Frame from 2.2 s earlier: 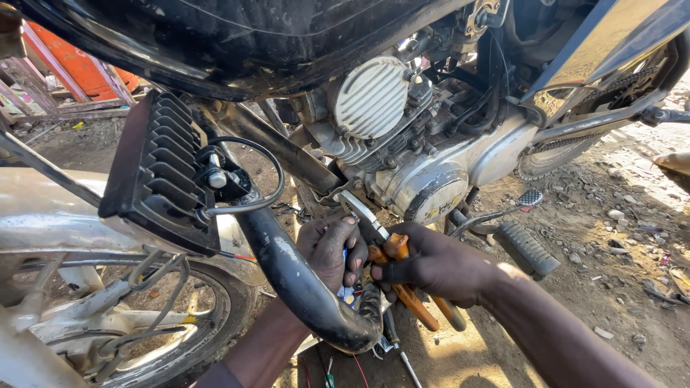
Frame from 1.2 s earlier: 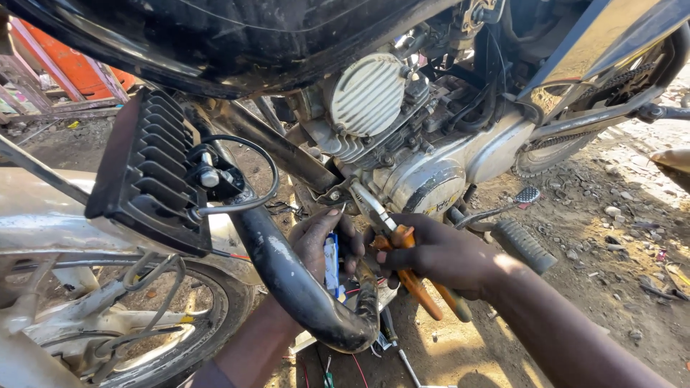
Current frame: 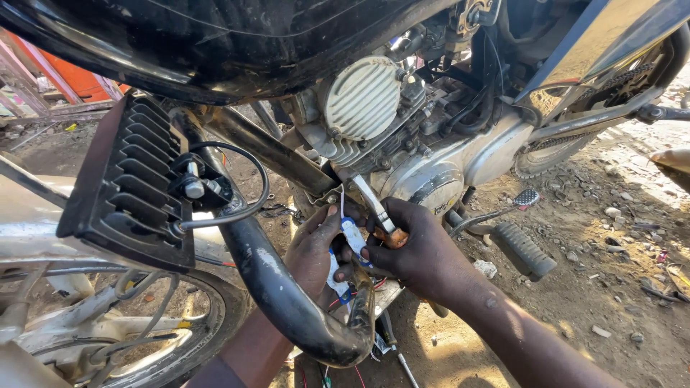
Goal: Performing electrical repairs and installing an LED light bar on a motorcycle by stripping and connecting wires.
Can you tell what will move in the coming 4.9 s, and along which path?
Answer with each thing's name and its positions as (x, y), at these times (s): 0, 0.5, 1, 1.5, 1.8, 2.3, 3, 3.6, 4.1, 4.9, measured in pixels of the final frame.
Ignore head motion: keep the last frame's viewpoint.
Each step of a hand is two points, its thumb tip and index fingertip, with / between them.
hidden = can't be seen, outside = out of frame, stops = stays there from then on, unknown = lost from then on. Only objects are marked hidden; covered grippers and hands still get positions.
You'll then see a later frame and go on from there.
orange-handled pliers: (392, 235) (383, 235) (380, 219) (411, 206) (428, 213) (439, 217) (432, 229) (428, 229) (427, 253) (432, 250)
blue and white LED module with wires: (355, 238) (349, 241) (350, 230) (378, 243) (385, 253) (386, 255) (380, 251) (375, 253) (376, 253) (385, 255)
blue and white LED module with wires: (336, 280) (339, 291) (352, 265) (355, 250) (357, 241) (364, 239) (358, 235) (351, 237) (353, 236) (362, 239)
left hand: (335, 207)/(357, 217) (324, 210)/(348, 221) (350, 178)/(373, 201) (379, 211)/(383, 214) (393, 219)/(399, 212) (392, 224)/(399, 226) (381, 219)/(388, 222) (381, 216)/(381, 222) (383, 213)/(384, 217) (393, 220)/(397, 223)
right hand: (364, 246)/(369, 231) (359, 237)/(360, 216) (349, 231)/(349, 217) (387, 215)/(383, 196) (395, 224)/(394, 204) (404, 217)/(400, 212) (404, 223)/(398, 221) (402, 227)/(399, 209) (395, 255)/(400, 240) (398, 257)/(404, 252)

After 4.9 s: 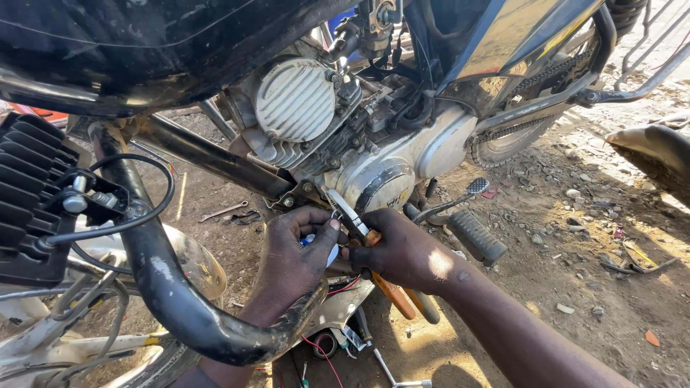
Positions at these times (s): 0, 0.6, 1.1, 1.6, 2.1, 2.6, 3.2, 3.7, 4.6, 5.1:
orange-handled pliers: (375, 245) (366, 249) (365, 248) (369, 239) (386, 247) (386, 240) (364, 235) (356, 237) (362, 241) (376, 245)
left hand: (336, 219)/(341, 221) (335, 217)/(337, 223) (336, 220)/(338, 225) (343, 216)/(349, 239) (349, 223)/(355, 248) (350, 220)/(358, 246) (325, 218)/(327, 217) (336, 220)/(336, 218) (338, 230)/(346, 244) (338, 216)/(344, 245)
right hand: (342, 254)/(350, 249) (338, 259)/(345, 252) (338, 255)/(344, 243) (346, 247)/(354, 213) (353, 269)/(346, 222) (359, 252)/(365, 206) (349, 256)/(345, 208) (348, 252)/(342, 209) (353, 257)/(347, 224) (340, 266)/(344, 223)

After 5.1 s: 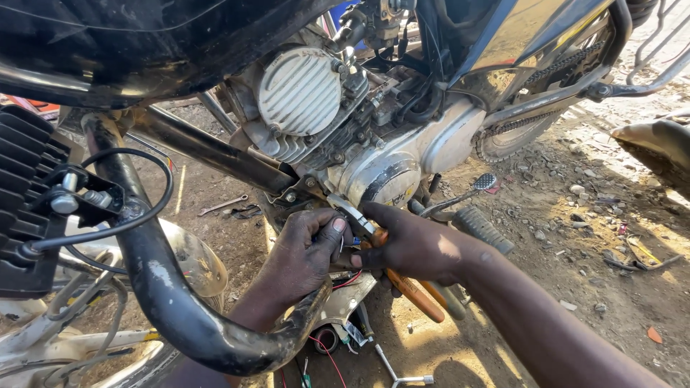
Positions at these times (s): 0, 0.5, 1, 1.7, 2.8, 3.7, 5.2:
orange-handled pliers: (383, 245) (381, 239) (391, 247) (420, 314) (415, 358) (444, 310) (444, 310)
blue and white LED module with wires: hidden hidden (337, 251) (357, 276) (369, 285) (328, 240) (343, 356)
left hand: (343, 214)/(348, 243) (337, 210)/(350, 235) (350, 217)/(361, 226) (352, 235)/(353, 266) (382, 243)/(362, 268) (286, 227)/(299, 245) (310, 334)/(329, 328)
right hand: (346, 265)/(348, 220) (353, 249)/(344, 214) (366, 265)/(364, 236) (392, 301)/(399, 280) (403, 361)/(413, 355) (429, 307)/(396, 271) (473, 200)/(468, 205)

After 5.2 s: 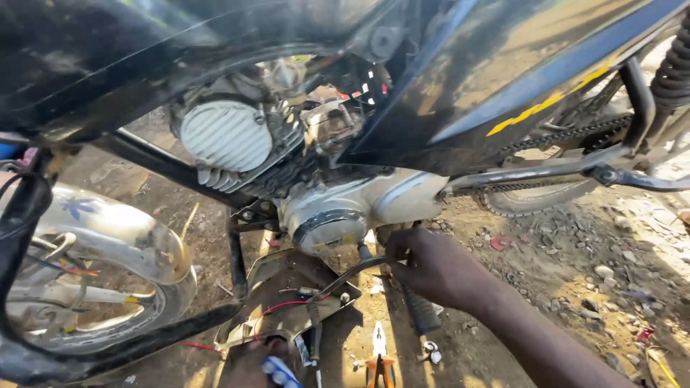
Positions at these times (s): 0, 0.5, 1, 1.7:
blue and white LED module with wires: (280, 373) (439, 231) (455, 232) (422, 221)
left hand: (258, 342)/(277, 342) (415, 195)/(437, 207) (443, 211)/(445, 225) (402, 214)/(405, 208)
right hand: (392, 267)/(390, 270) (448, 250)/(451, 235) (470, 234)/(467, 237) (505, 243)/(482, 229)

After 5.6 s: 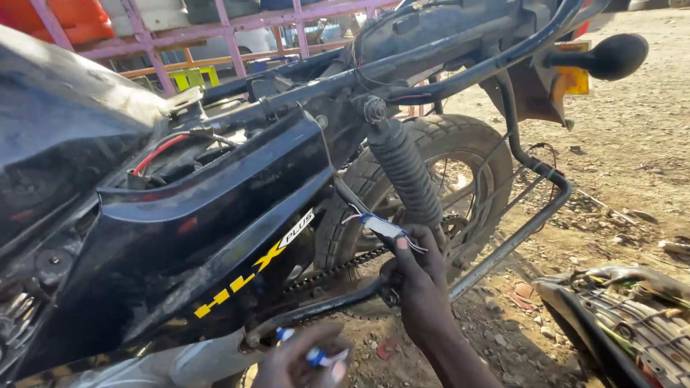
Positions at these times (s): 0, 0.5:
blue and white LED module with wires: (384, 227) (401, 220)
left hand: (347, 356)/(341, 323) (362, 244)/(361, 223)
right hand: (398, 239)/(395, 240) (413, 238)/(412, 241)

